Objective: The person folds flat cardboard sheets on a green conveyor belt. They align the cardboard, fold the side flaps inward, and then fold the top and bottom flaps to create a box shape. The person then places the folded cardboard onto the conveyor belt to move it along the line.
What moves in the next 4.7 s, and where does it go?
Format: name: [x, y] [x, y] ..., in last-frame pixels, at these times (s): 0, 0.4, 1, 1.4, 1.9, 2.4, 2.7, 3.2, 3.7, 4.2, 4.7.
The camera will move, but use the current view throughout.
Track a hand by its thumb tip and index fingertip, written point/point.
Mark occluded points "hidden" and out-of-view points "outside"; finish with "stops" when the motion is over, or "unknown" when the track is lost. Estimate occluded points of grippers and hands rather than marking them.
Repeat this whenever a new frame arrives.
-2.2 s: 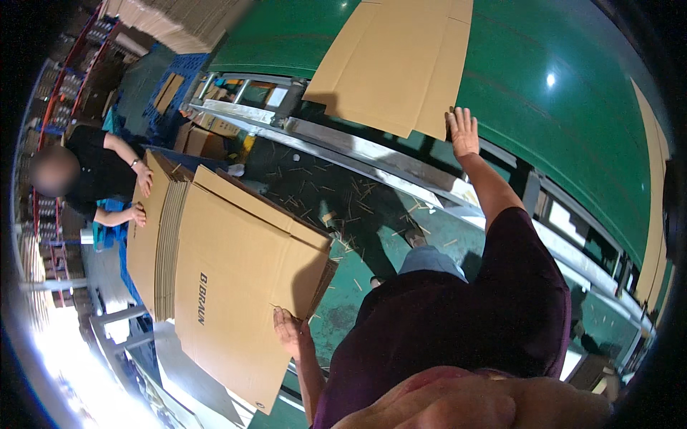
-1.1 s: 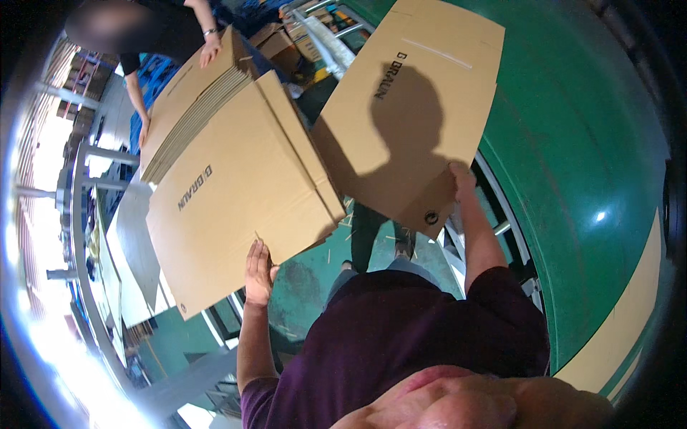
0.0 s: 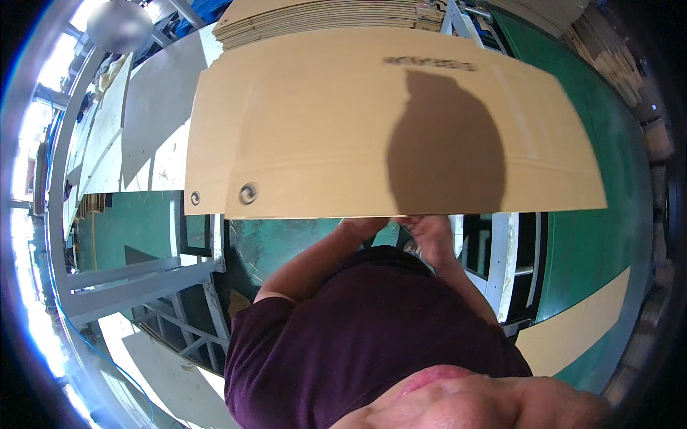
B|BRAUN cardboard box blank: [408, 134] [351, 125] [381, 118] [357, 115] [346, 117] [335, 119] [329, 111] [324, 101] [347, 102] [363, 107] [363, 107]
B|BRAUN cardboard box blank: hidden hidden [576, 286] [576, 286] [576, 286] [576, 286] [576, 286] [576, 286] [576, 286] [576, 286] [558, 289]
left hand: [403, 206]/[405, 185] [373, 234]/[378, 220] [268, 171]/[239, 170] [382, 190]/[388, 179] [391, 191]/[392, 172] [389, 201]/[397, 176] [396, 198]/[399, 183] [397, 205]/[406, 187] [387, 189]/[393, 163] [365, 176]/[372, 154] [358, 174]/[361, 148]
right hand: [429, 225]/[413, 204] [406, 204]/[392, 201] [514, 191]/[506, 187] [467, 176]/[470, 165] [399, 191]/[397, 177] [467, 93]/[470, 93] [468, 68]/[461, 81] [468, 80]/[472, 94] [458, 120]/[462, 125] [537, 292]/[544, 293] [510, 348]/[504, 350]

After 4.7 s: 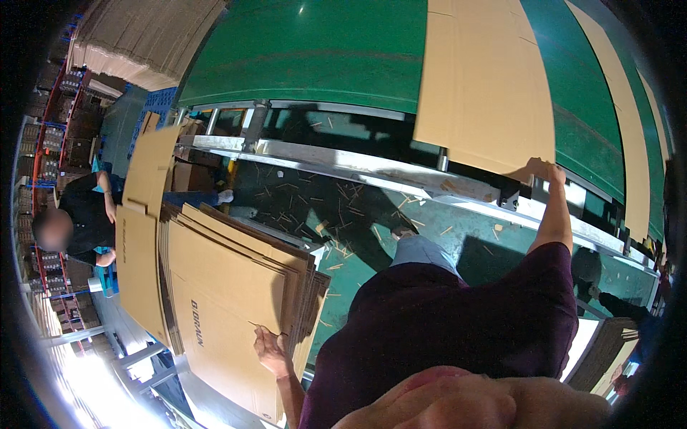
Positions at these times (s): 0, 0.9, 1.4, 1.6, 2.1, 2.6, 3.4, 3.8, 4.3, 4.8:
B|BRAUN cardboard box blank: [485, 86] [373, 105] [284, 86] [224, 165] [222, 354] [240, 320] [220, 319] [223, 340] [220, 335] [226, 328]
left hand: [282, 336]/[263, 327] [285, 333]/[267, 324] [288, 335]/[268, 326] [289, 332]/[268, 323] [302, 326]/[297, 319] [256, 389]/[242, 393] [295, 319]/[282, 315] [297, 315]/[286, 313] [301, 319]/[278, 309] [308, 310]/[295, 301]
right hand: [543, 159]/[544, 163] [426, 132]/[450, 108] [326, 94]/[328, 88] [281, 146]/[279, 146] [289, 337]/[285, 339] [288, 366]/[294, 367] [285, 159]/[282, 141] [289, 298]/[280, 299] [234, 245]/[232, 237] [216, 191]/[230, 191]

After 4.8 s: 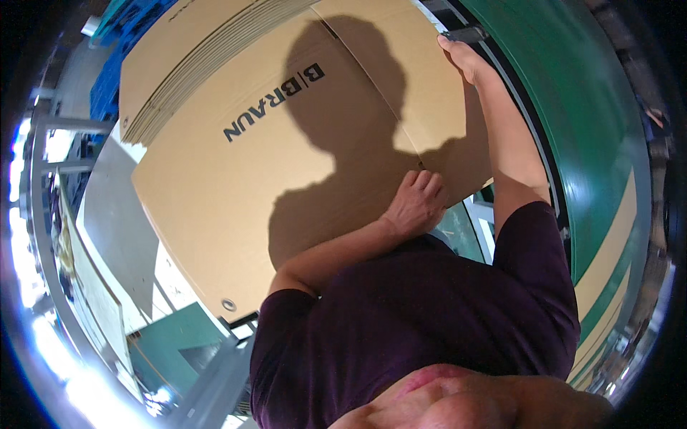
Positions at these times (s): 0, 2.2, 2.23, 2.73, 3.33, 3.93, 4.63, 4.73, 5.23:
B|BRAUN cardboard box blank: [306, 150] [315, 157] [315, 158] [315, 154] [330, 162] [444, 127] stops
B|BRAUN cardboard box blank: [610, 252] [610, 252] [610, 252] [610, 252] [610, 252] [577, 138] [602, 102] [589, 100] [621, 97]
left hand: [443, 211]/[440, 193] [150, 218]/[160, 234] [150, 219]/[160, 235] [154, 217]/[161, 233] [423, 219]/[419, 189] [385, 219]/[383, 195] [381, 219]/[377, 193] [382, 217]/[380, 190] [386, 218]/[369, 190]
right hand: [438, 35]/[433, 48] [423, 103]/[446, 82] [423, 103]/[447, 82] [421, 101]/[448, 83] [421, 100]/[448, 79] [556, 191]/[559, 184] [654, 152]/[652, 153] [625, 127]/[628, 135] [524, 75]/[520, 69]

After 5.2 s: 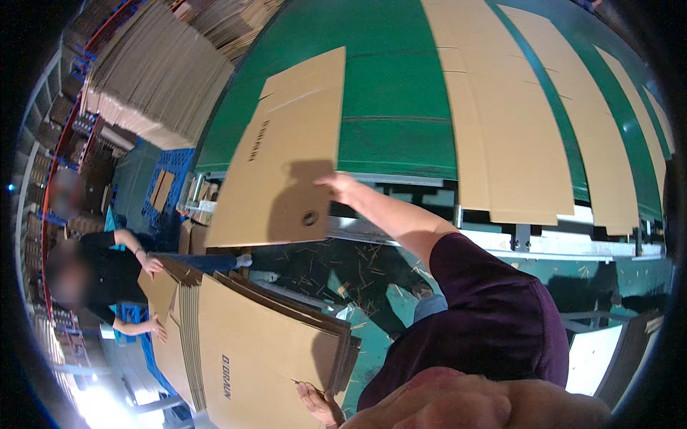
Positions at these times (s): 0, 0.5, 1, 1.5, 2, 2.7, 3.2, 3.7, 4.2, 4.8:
B|BRAUN cardboard box blank: [284, 156] [253, 325] [260, 396] [266, 401] [261, 404] [265, 403] [268, 387] [289, 368] [299, 369] [291, 366]
left hand: [328, 388]/[306, 382] [326, 385]/[312, 378] [346, 392]/[338, 385] [337, 404]/[324, 399] [337, 390]/[323, 386] [337, 383]/[314, 378] [259, 410]/[250, 413] outside outside outside
right hand: [318, 182]/[315, 176] [319, 402]/[310, 397] [308, 410]/[310, 412] [340, 398]/[346, 395] [327, 282]/[317, 266] [325, 369]/[310, 367] [264, 311]/[251, 281] [249, 309]/[247, 290] [245, 315]/[242, 295] [246, 314]/[244, 287]

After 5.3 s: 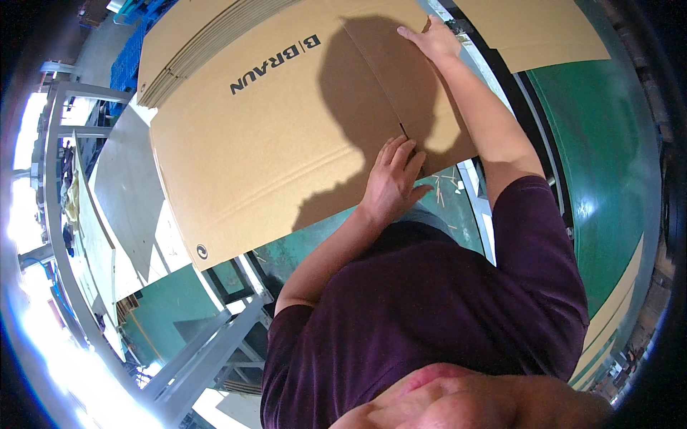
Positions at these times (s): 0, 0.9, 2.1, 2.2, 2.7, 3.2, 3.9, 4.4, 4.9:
B|BRAUN cardboard box blank: [306, 123] [321, 100] [321, 100] [321, 100] [321, 100] hidden hidden hidden hidden
B|BRAUN cardboard box blank: [537, 32] [519, 33] [502, 58] [519, 47] [397, 78] [375, 99] [389, 95] [356, 104] [337, 101]
left hand: [422, 186]/[422, 153] [405, 191]/[397, 172] [398, 192]/[404, 159] [404, 187]/[408, 156] [424, 168]/[415, 154] [407, 233]/[408, 231] [442, 178]/[446, 166] [442, 177]/[443, 161] [451, 175]/[447, 154]
right hand: [398, 33]/[431, 21] [513, 72]/[514, 60] [548, 95]/[545, 91] [573, 89]/[569, 85] [478, 137]/[465, 118] [412, 187]/[396, 199] [558, 118]/[564, 103] [454, 169]/[444, 153] [475, 35]/[474, 36]

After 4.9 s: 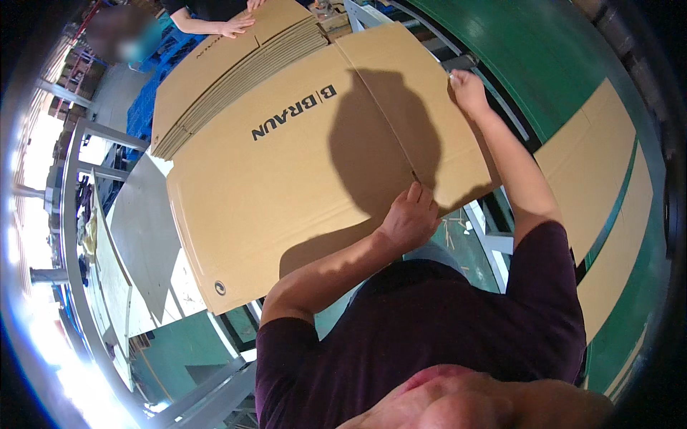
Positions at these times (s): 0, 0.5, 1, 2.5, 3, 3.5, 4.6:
B|BRAUN cardboard box blank: [327, 166] [301, 154] [331, 148] [320, 158] [320, 158] [320, 158] hidden
B|BRAUN cardboard box blank: [623, 241] [623, 241] [623, 241] [579, 66] [496, 104] [563, 71] [352, 155]
left hand: [437, 225]/[430, 206] [444, 213]/[444, 196] [433, 213]/[430, 193] [419, 212]/[411, 189] [417, 212]/[410, 187] [425, 206]/[420, 184] [410, 272]/[404, 261]
right hand: [449, 78]/[449, 79] [425, 51]/[434, 62] [437, 99]/[451, 99] [623, 97]/[625, 99] [531, 141]/[525, 139] [585, 93]/[580, 88] [411, 209]/[395, 227]

